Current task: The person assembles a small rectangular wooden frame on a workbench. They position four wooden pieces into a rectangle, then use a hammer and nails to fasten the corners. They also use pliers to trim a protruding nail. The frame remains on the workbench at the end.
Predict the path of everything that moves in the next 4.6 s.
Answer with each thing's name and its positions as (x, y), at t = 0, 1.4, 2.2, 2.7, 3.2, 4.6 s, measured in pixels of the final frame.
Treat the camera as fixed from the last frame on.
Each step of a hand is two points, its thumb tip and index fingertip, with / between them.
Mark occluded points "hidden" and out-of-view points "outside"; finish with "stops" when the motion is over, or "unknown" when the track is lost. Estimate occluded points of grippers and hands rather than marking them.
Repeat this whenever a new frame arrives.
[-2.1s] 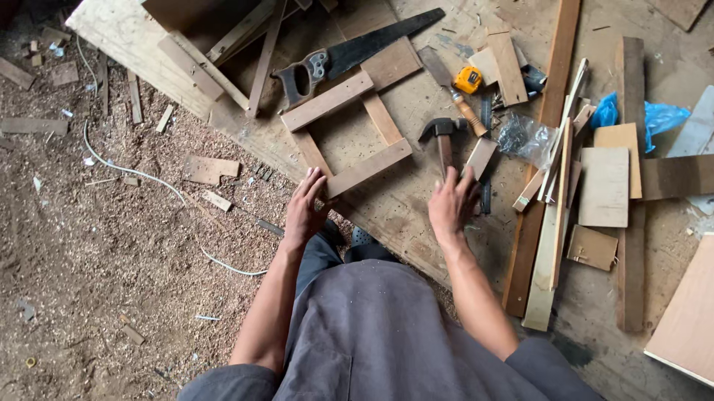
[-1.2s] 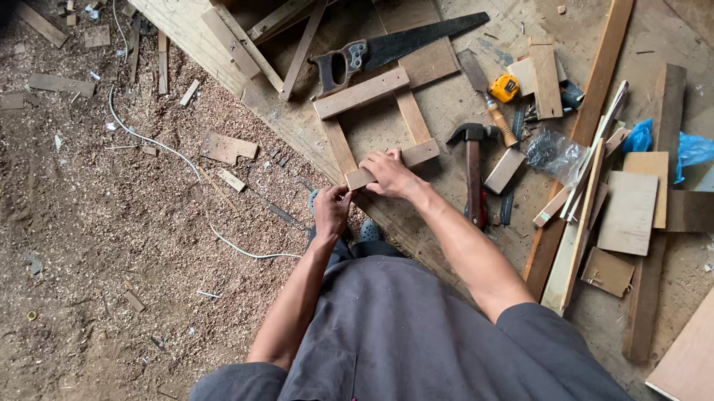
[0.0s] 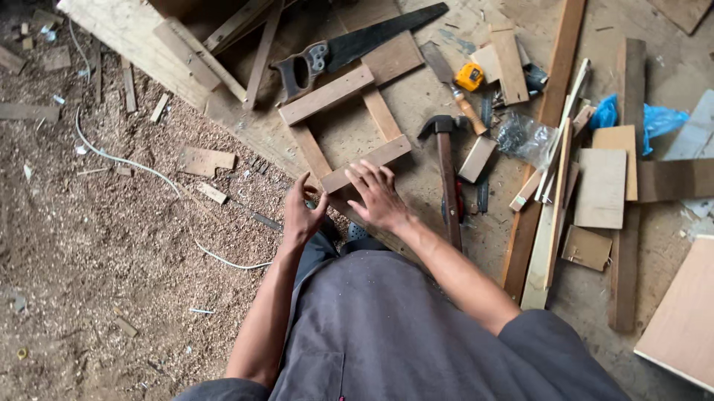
claw hammer with dark wooden handle: (447, 169) (447, 169) (447, 169) (447, 169) (447, 169) (353, 201)
small rectangular wooden frame: (345, 129) (358, 146) (323, 127) stops
small metal nail: hidden hidden hidden (382, 189) (296, 194) (295, 175)
left hand: (324, 193)/(309, 173) (381, 200)/(373, 177) (416, 200)/(410, 188) (384, 198)/(381, 181) (301, 194)/(297, 195) (295, 178)/(299, 175)
right hand: (349, 204)/(347, 170) (477, 214)/(481, 206) (489, 134)/(488, 138) (383, 191)/(383, 182) (400, 184)/(421, 158) (354, 208)/(358, 192)

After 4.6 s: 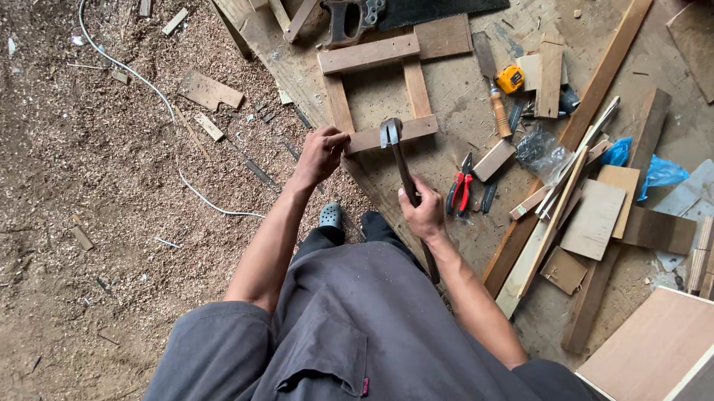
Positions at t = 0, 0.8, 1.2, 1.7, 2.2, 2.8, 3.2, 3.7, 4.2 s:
claw hammer with dark wooden handle: (407, 182) (390, 176) (384, 178) (389, 177) (391, 170) (388, 171) (392, 169) (388, 169) (394, 163)
left hand: (347, 140)/(352, 137) (344, 141)/(352, 137) (344, 141)/(349, 141) (345, 144)/(352, 133) (341, 146)/(350, 138) (342, 148)/(352, 141) (351, 162)/(345, 126) (349, 156)/(325, 110) (349, 154)/(333, 116)
right hand: (401, 188)/(408, 173) (389, 189)/(392, 175) (389, 190)/(392, 179) (391, 190)/(395, 180) stops

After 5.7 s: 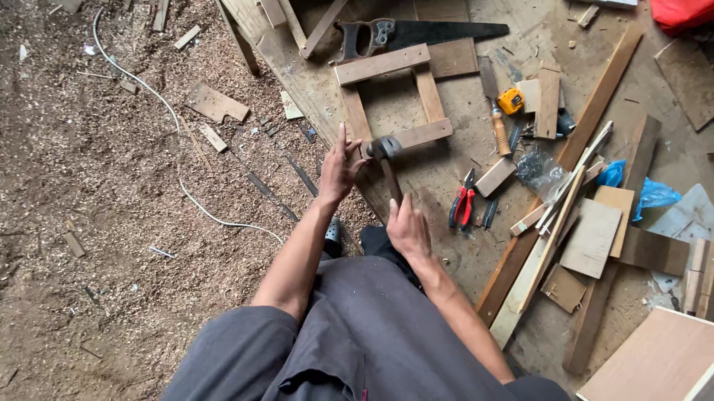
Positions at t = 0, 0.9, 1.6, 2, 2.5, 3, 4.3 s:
claw hammer with dark wooden handle: (393, 184) (402, 178) (392, 179) (391, 181) (393, 179) (393, 181) (418, 173)
right hand: (396, 198)/(401, 200) (402, 194)/(402, 198) (397, 188)/(402, 190) (395, 190)/(404, 188) (395, 193)/(404, 192) (394, 194)/(401, 195) (412, 192)/(415, 198)

